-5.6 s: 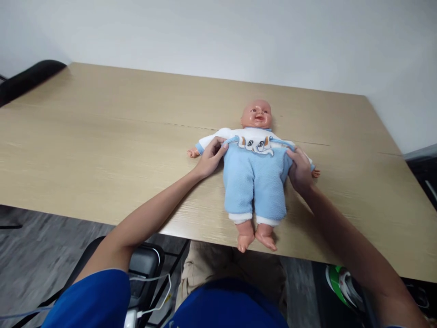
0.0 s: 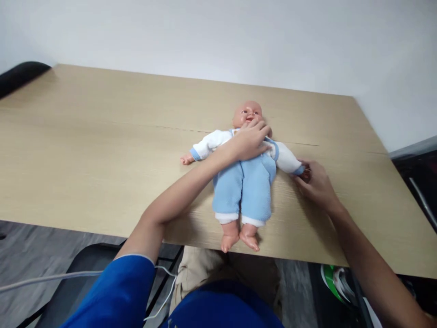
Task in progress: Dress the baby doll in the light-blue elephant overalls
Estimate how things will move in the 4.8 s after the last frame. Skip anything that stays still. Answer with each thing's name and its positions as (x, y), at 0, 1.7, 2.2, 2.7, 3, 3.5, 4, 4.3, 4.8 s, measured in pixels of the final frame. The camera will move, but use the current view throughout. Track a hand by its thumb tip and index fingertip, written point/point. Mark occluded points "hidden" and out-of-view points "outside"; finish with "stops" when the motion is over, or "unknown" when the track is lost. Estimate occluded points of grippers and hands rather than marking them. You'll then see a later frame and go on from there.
left hand: (268, 146)/(267, 139) (270, 140)/(267, 140) (263, 135)/(266, 131) (262, 136)/(267, 132) (263, 136)/(263, 133) (262, 137)/(262, 134) (276, 152)/(268, 151) (273, 155)/(265, 154) (275, 158)/(282, 141)

